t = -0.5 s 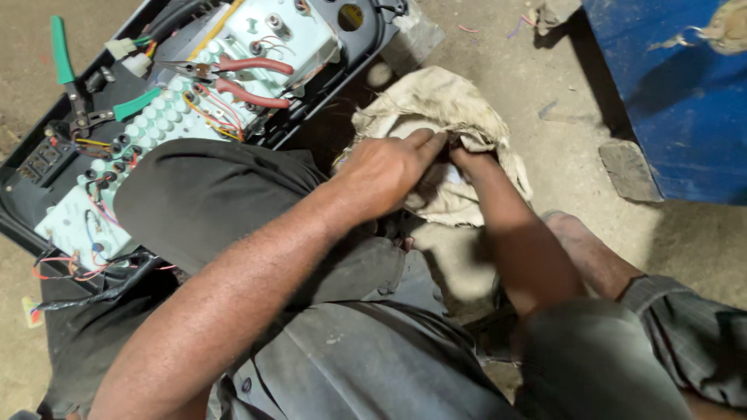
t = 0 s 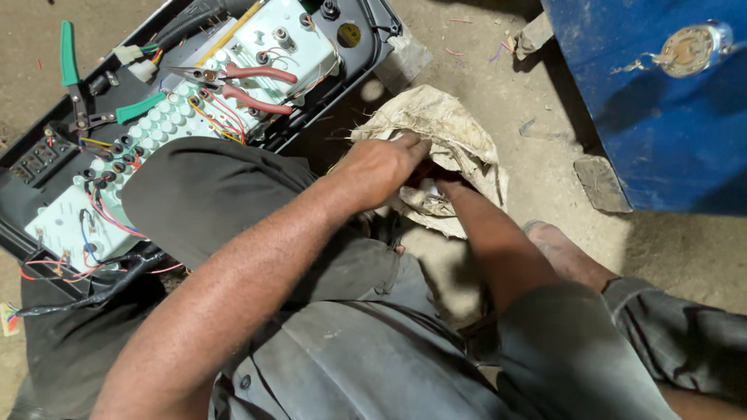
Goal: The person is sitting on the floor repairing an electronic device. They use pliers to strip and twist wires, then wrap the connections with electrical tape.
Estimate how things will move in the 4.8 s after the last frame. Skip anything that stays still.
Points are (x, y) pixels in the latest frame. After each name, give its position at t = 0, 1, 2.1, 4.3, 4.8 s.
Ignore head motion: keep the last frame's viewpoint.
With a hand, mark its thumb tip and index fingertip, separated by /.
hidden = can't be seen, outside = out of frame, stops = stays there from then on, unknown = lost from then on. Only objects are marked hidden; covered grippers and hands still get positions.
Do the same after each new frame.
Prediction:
off-white cloth sack: (434, 154) (433, 154) (471, 139) (514, 89) (514, 89)
wiring harness with multicolored wires: (91, 297) (91, 297) (91, 297) hidden (65, 332)
left hand: (403, 176)/(424, 142) (413, 165)/(417, 155) (422, 116)/(452, 92) unknown
right hand: (421, 166)/(427, 163) (416, 175)/(424, 173) (446, 128)/(454, 130) (298, 151)/(252, 131) (368, 116)/(345, 101)

